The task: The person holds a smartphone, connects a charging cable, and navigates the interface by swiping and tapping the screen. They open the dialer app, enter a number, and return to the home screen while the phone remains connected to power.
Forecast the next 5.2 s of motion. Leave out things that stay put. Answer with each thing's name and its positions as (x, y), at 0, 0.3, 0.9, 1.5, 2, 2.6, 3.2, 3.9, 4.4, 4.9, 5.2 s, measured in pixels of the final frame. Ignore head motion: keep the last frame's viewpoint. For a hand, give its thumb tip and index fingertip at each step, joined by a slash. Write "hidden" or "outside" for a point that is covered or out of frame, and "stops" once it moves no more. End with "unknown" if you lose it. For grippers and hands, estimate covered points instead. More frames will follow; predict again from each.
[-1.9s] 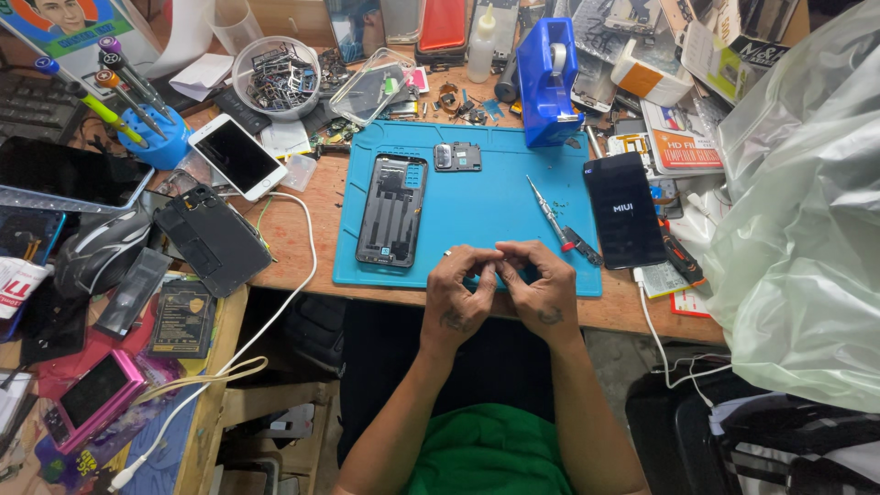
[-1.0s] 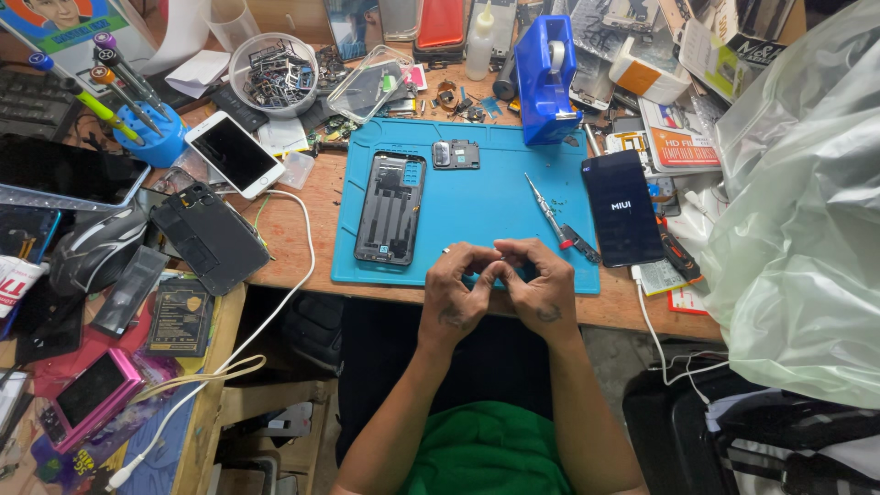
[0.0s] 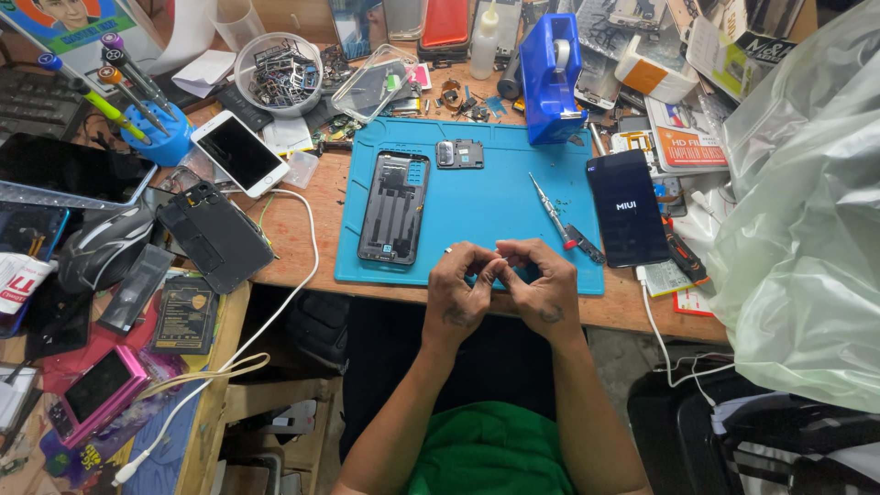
left hand: (501, 262)/(496, 263) (500, 261)/(495, 263) (500, 262)/(495, 264) (499, 263)/(491, 264) (497, 263)/(495, 260) (488, 269)/(493, 257) (488, 269)/(492, 260) (456, 263)/(449, 257) (235, 258)/(218, 252) (155, 276)/(128, 268) (144, 316)/(117, 306)
right hand: (493, 265)/(501, 243) (494, 264)/(500, 243) (493, 264)/(500, 243) (492, 267)/(500, 243) (493, 266)/(500, 244) (500, 259)/(499, 244) (502, 260)/(497, 248) (493, 263)/(494, 247) (482, 271)/(485, 255) (478, 274)/(480, 258) (470, 276)/(475, 257)

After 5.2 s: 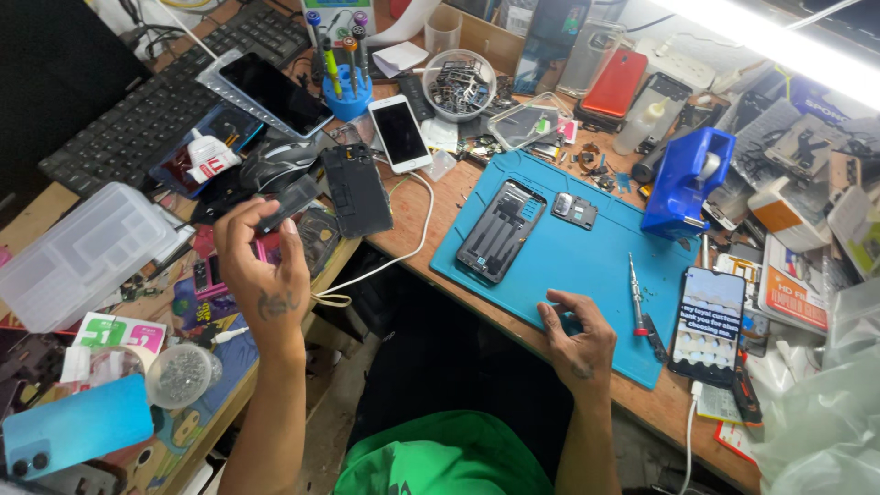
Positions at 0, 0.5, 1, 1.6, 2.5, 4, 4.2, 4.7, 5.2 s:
black smartphone: (707, 325) (707, 325) (707, 325) (707, 325) (707, 325) (712, 315) (709, 314) (700, 329) (690, 338)
left hand: (289, 224)/(276, 208) (309, 287)/(305, 275) (566, 291)/(575, 283) (591, 289)/(601, 286) (578, 287)/(588, 282) (574, 285)/(583, 282) (574, 285)/(583, 281) (656, 282)/(657, 262) (707, 287)/(707, 301)
right hand: (542, 306)/(553, 291) (532, 305)/(541, 292) (645, 346)/(660, 335) (775, 371)/(781, 360) (691, 343)/(768, 304) (716, 322)/(747, 312) (720, 319)/(733, 315) (716, 350)/(731, 337) (699, 363)/(715, 347)

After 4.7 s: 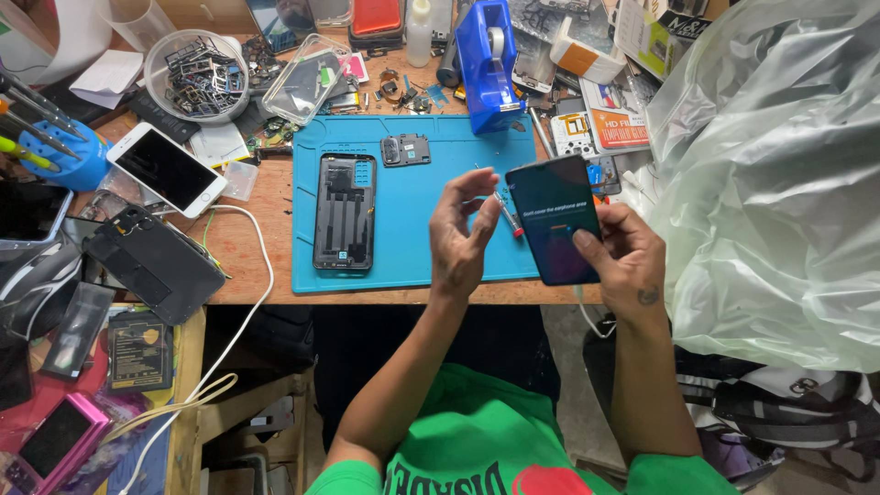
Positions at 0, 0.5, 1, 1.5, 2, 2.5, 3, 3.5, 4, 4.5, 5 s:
black smartphone: (557, 220) (552, 240) (549, 243) (544, 244) (536, 255) (537, 261) (532, 265) (530, 266) (529, 267) (528, 264) (514, 242)
white charging cable: (590, 323) (578, 329) (577, 333) (572, 326) (572, 331) (573, 340) (572, 346) (570, 349) (569, 351) (569, 349) (566, 335)
left hand: (498, 204)/(491, 180) (539, 192)/(547, 199) (539, 192)/(542, 202) (548, 204)/(543, 204) (543, 220)/(536, 218) (541, 225)/(536, 221) (541, 230)/(535, 227) (539, 229)/(535, 227) (538, 227)/(534, 226) (535, 218)/(530, 221) (508, 188)/(509, 200)
right hand: (577, 234)/(584, 214) (568, 256)/(574, 233) (563, 260)/(568, 238) (558, 262)/(565, 243) (563, 266)/(561, 248) (573, 242)/(564, 238) (569, 245)/(562, 241) (569, 245)/(561, 241) (570, 243)/(562, 242) (572, 231)/(557, 232) (529, 254)/(519, 251)

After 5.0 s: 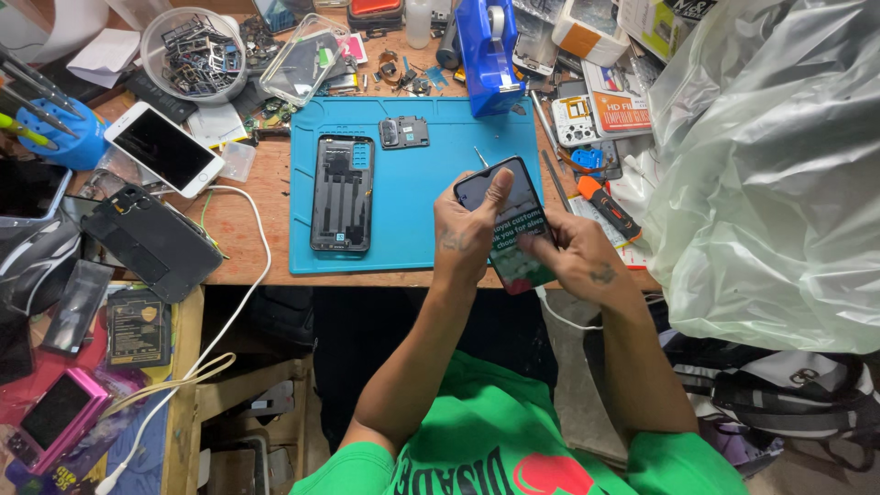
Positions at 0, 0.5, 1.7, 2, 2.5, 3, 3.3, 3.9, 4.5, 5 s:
black smartphone: (512, 226) (507, 222) (510, 196) (507, 195) (501, 193) (502, 194) (511, 198) (502, 195) (504, 196) (510, 201)
white charging cable: (564, 320) (547, 326) (539, 288) (536, 278) (540, 296) (546, 304) (533, 282) (539, 306) (544, 310) (530, 285)
left hand: (506, 171)/(507, 184) (491, 161)/(499, 169) (460, 192)/(510, 187) (456, 191)/(506, 184) (453, 188)/(502, 179) (454, 187)/(507, 177) (462, 186)/(516, 188) (455, 183)/(508, 182) (457, 184)/(509, 183) (461, 187)/(514, 189)
right hand: (527, 240)/(518, 237) (577, 210)/(504, 227) (503, 279)/(505, 228) (516, 283)/(517, 232) (547, 283)/(546, 238) (576, 285)/(568, 225) (518, 296)/(512, 230) (537, 296)/(534, 250) (562, 299)/(548, 243) (502, 293)/(500, 227)

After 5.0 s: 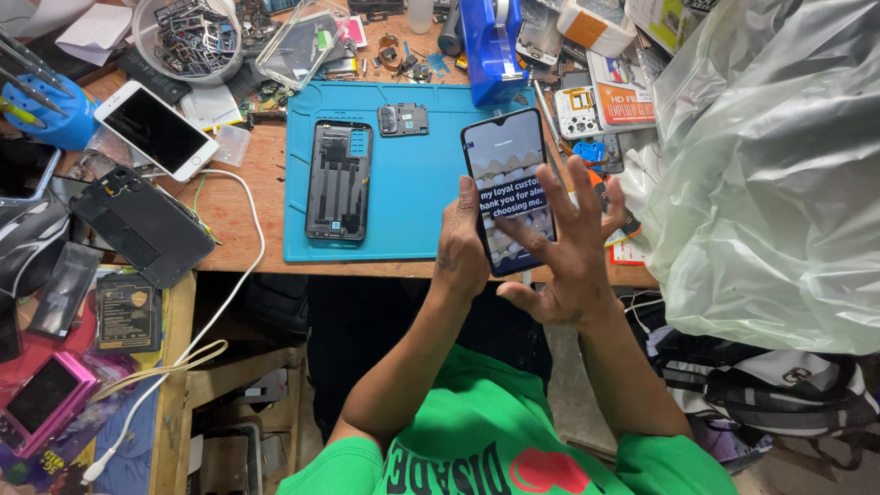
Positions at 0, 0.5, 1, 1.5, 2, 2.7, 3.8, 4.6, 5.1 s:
white charging cable: (528, 279) (540, 308) (529, 278) (542, 309) (543, 310) (530, 284) (535, 302) stops
right hand: (499, 287)/(499, 219) (551, 293)/(546, 248) (523, 292)/(525, 225) (529, 278)/(534, 223) (566, 299)/(556, 239) (496, 293)/(500, 224) (544, 297)/(541, 238) (502, 315)/(506, 261) (544, 306)/(541, 253)

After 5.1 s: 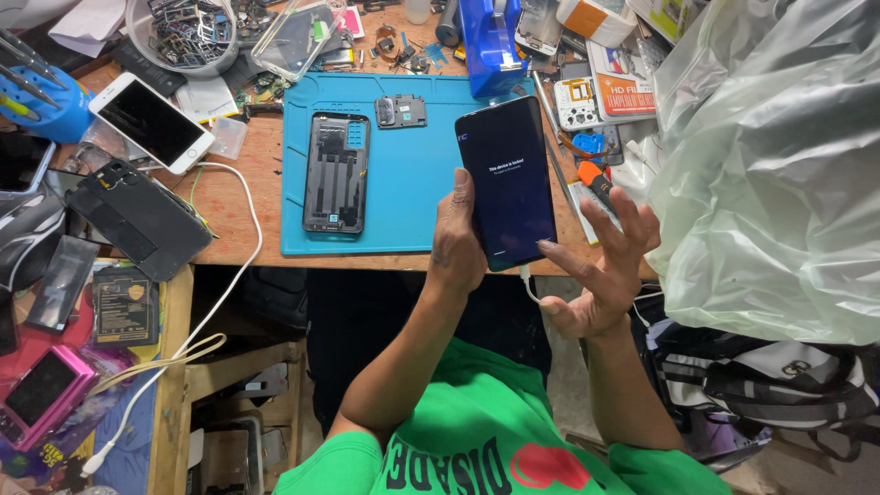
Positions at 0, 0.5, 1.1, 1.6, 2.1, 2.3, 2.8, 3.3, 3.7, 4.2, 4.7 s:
white charging cable: (532, 294) (535, 295) (529, 276) (529, 277) (532, 292) (527, 280) (531, 292) (525, 278) (536, 301) (538, 302) (527, 294)
right hand: (544, 300)/(541, 246) (507, 305)/(510, 256) (518, 290)/(530, 219) (512, 286)/(525, 207) (499, 300)/(509, 225) (510, 295)/(519, 222) (495, 306)/(502, 233) (520, 296)/(531, 224) (513, 307)/(521, 236) (533, 311)/(536, 243) (534, 305)/(537, 247)

